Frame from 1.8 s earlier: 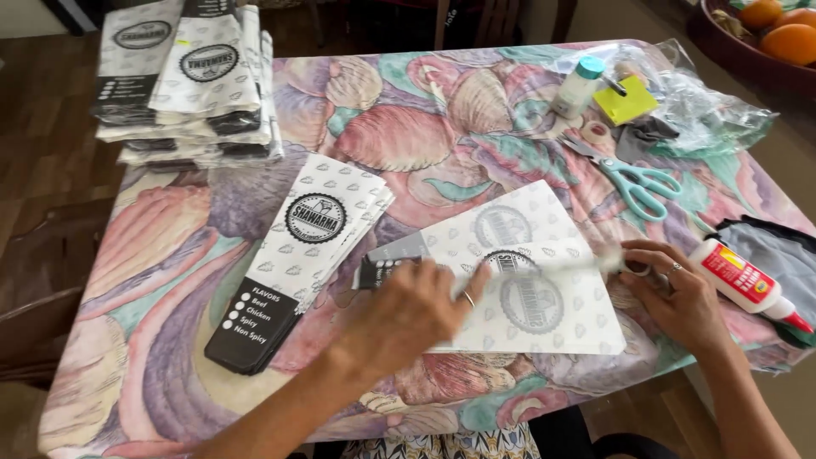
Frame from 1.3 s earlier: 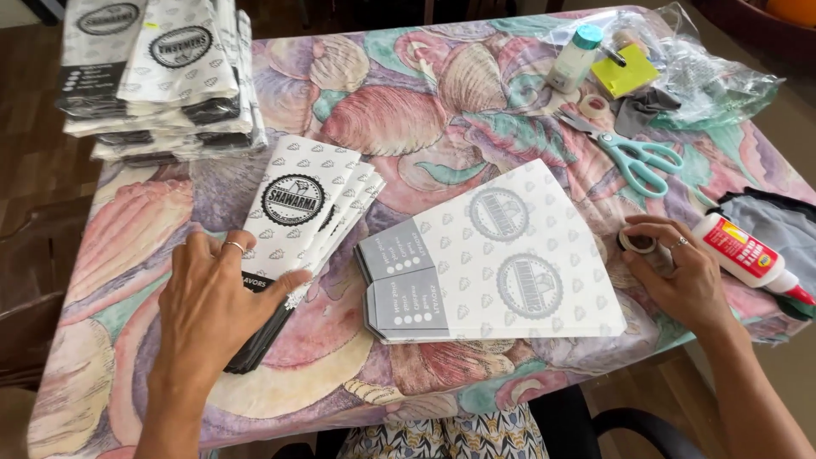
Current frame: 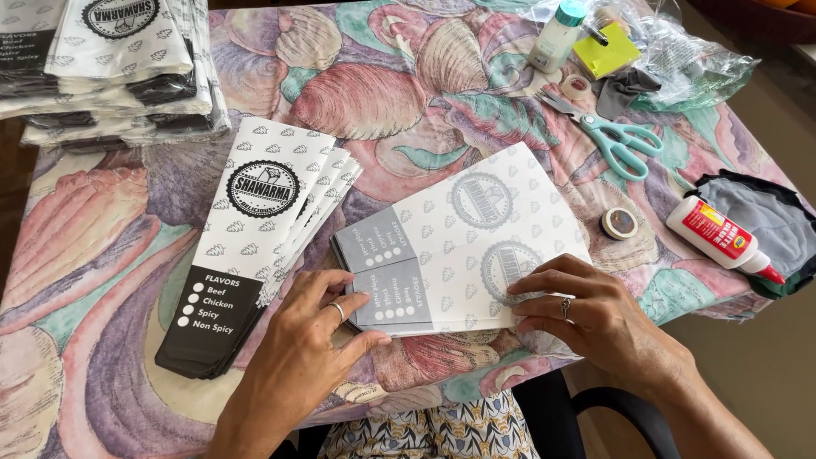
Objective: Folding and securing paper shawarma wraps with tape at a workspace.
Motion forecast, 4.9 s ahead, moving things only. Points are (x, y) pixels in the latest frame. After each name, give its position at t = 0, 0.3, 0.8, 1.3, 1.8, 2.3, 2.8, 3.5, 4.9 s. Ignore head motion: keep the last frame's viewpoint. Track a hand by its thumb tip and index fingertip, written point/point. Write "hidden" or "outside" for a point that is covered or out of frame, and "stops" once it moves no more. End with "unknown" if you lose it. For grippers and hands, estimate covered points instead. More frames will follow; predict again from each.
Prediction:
printed shawarma paper wrapper: (471, 247) (470, 250) (471, 250) (470, 249) (467, 247) (470, 247) (465, 256) (466, 252) (482, 232)
left hand: (381, 339)/(365, 298) (383, 338)/(366, 300) (383, 331)/(367, 299) (391, 340)/(377, 311) (387, 325)/(382, 311) (384, 334)/(374, 320) (386, 322)/(367, 319) (379, 310)/(367, 321) (455, 368)/(452, 309)
right hand: (523, 323)/(515, 312) (527, 320)/(515, 312) (518, 333)/(509, 313) (515, 318)/(511, 309) (442, 328)/(440, 321) (455, 325)/(447, 325) (448, 320)/(447, 320) (445, 307)/(451, 312) (497, 303)/(503, 302)

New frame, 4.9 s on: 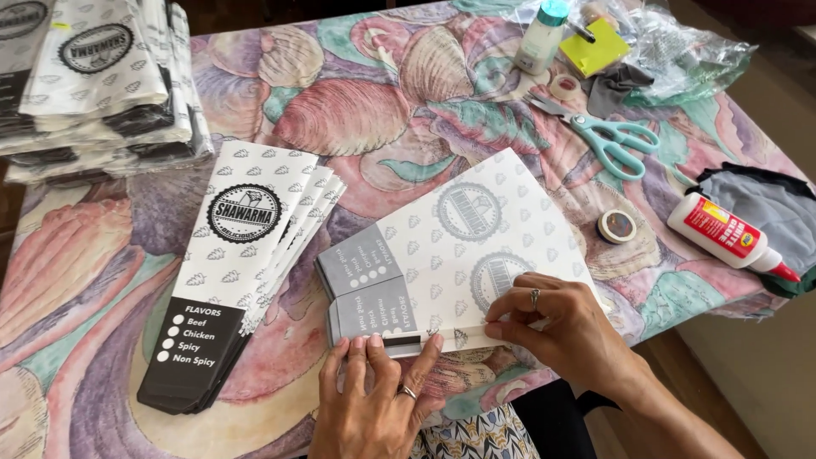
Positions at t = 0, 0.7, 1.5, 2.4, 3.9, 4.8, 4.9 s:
small white tape roll: (617, 227) (617, 227) (617, 227) (617, 227) (524, 343) (455, 356) (423, 362)
left hand: (443, 400)/(437, 337) (465, 423)/(496, 325) (466, 337)/(492, 316) (353, 363)/(496, 327) (374, 373)/(502, 333) (455, 420)/(401, 338) (460, 419)/(407, 338)
right hand: (486, 328)/(492, 326) (540, 323)/(542, 320) (556, 323)/(555, 319) (590, 326)/(589, 308) (523, 370)/(525, 349) (456, 384)/(446, 345) (428, 386)/(414, 335)

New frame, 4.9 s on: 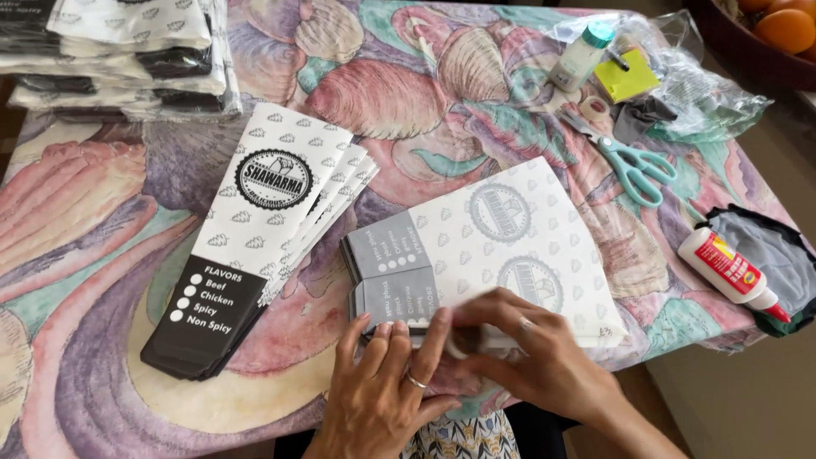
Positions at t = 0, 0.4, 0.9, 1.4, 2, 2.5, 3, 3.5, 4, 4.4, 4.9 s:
printed shawarma paper wrapper: (487, 258) (488, 261) (486, 257) (483, 258) (491, 265) (497, 258) (493, 245) (488, 249) (486, 275) (478, 281) (484, 279)
small white tape roll: (464, 339) (430, 329) (318, 313) (307, 321) stops
left hand: (468, 405)/(439, 317) (451, 352)/(439, 313) (334, 336)/(310, 306) (324, 342)/(312, 309) (373, 335)/(365, 357) (451, 358)/(432, 338) (449, 348)/(435, 296) (467, 349)/(424, 308) (465, 338)/(425, 312) (405, 321)/(401, 306) (388, 314)/(407, 293)
right hand: (459, 364)/(453, 313) (492, 354)/(484, 331) (497, 350)/(484, 333) (500, 348)/(483, 329) (497, 338)/(488, 330) (491, 327)/(495, 328) (472, 299)/(475, 314) (448, 184)/(447, 179) (466, 310)/(460, 302) (462, 312)/(455, 307) (558, 336)/(547, 323)

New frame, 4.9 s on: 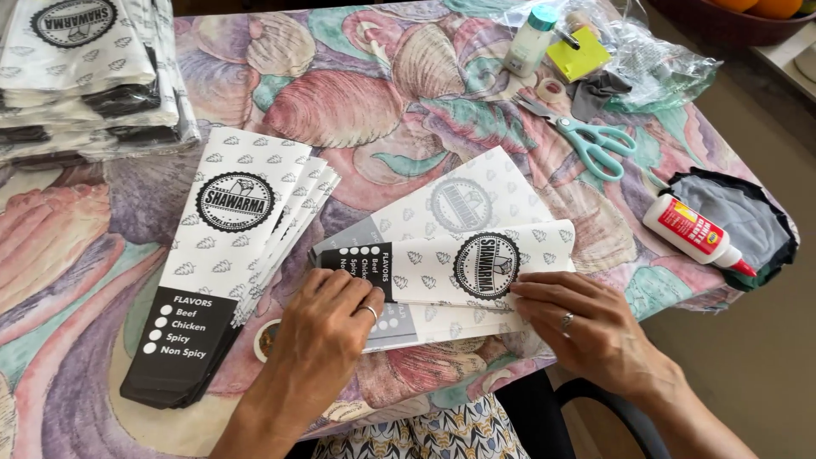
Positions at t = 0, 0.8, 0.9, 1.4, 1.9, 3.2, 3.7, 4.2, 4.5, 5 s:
small white tape roll: (269, 340) (269, 340) (269, 340) (269, 340) (269, 340) (373, 247) (380, 242) (540, 222) (552, 223) (571, 224)
left hand: (363, 316)/(377, 294) (375, 298)/(391, 282) (379, 302)/(384, 295) (385, 309)/(411, 286) (464, 399)/(446, 291) (452, 389)/(450, 299) (461, 390)/(448, 290) (468, 383)/(450, 300) (453, 392)/(448, 293) (458, 361)/(450, 306)
right hand: (522, 318)/(511, 306) (540, 305)/(544, 294) (541, 310)/(540, 293) (569, 301)/(533, 293) (547, 305)/(515, 296) (389, 255)/(361, 250) (395, 256)/(367, 248) (558, 246)/(534, 222) (347, 273)/(318, 271) (582, 243)/(565, 222)

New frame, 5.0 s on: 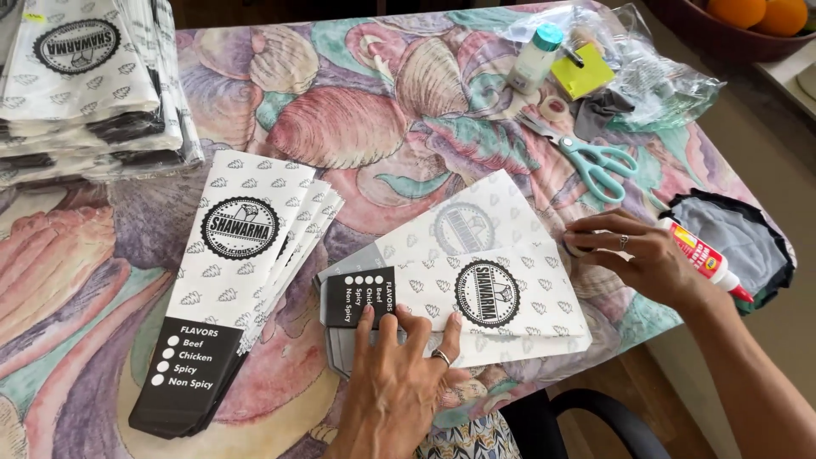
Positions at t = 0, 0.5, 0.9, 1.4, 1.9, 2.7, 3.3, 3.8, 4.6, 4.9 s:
printed shawarma paper wrapper: (451, 298) (458, 298) (223, 274) (224, 275) (216, 276) stops
printed shawarma paper wrapper: (446, 241) (446, 241) (446, 241) (446, 241) (446, 241) (448, 289) (449, 292) (447, 291) (449, 290) (447, 284)
left hand: (464, 376)/(455, 321) (405, 317)/(460, 298) (197, 297)/(173, 284) (247, 348)/(189, 283) (371, 381)/(354, 341) (388, 373)/(390, 342) (389, 375)/(391, 346) (384, 365)/(385, 358) (365, 381)/(367, 362) (362, 376)/(364, 361)
right hand: (585, 260)/(569, 240) (585, 262)/(576, 229) (582, 259)/(576, 228) (469, 373)/(467, 351) (474, 367)/(468, 345) (480, 361)/(466, 340) (479, 360)/(472, 347) (484, 355)/(479, 341) (436, 364)/(429, 360) (436, 361)/(428, 360)

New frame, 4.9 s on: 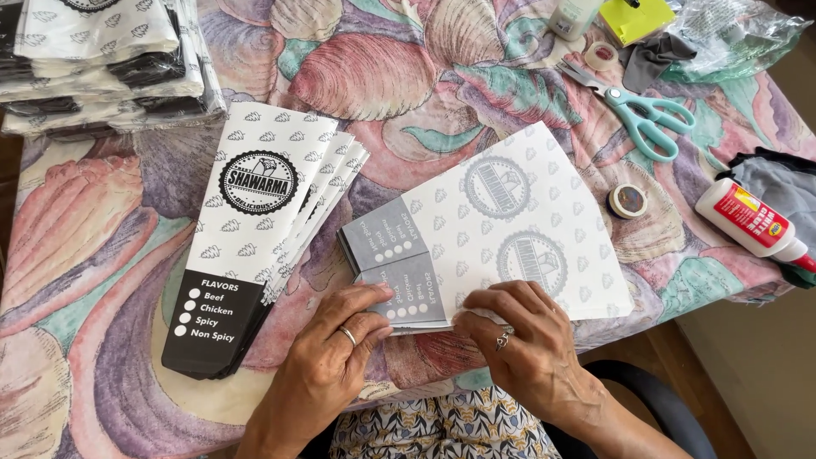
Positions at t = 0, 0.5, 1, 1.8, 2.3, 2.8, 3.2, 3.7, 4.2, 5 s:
printed shawarma paper wrapper: (486, 236) (482, 222) (482, 219) (488, 222) (484, 225) stops
small white tape roll: (626, 200) (626, 200) (626, 200) (626, 200) (626, 200) (626, 200) (626, 200) (626, 200) (626, 200) (603, 293)
left hand: (389, 333)/(391, 319) (386, 304)/(376, 308) (374, 296)/(357, 293) (464, 354)/(453, 300) (470, 386)/(480, 296) (411, 318)/(512, 290) (434, 323)/(513, 294) (408, 318)/(517, 292) (409, 312)/(515, 287) (409, 316)/(510, 287)
right hand: (466, 321)/(457, 320) (451, 296)/(456, 296) (446, 289)/(459, 299) (506, 291)/(503, 287) (499, 291)/(529, 291) (536, 293)/(536, 290) (547, 301)/(563, 297) (569, 295)/(579, 291) (608, 294)/(613, 276) (600, 317)/(606, 297)

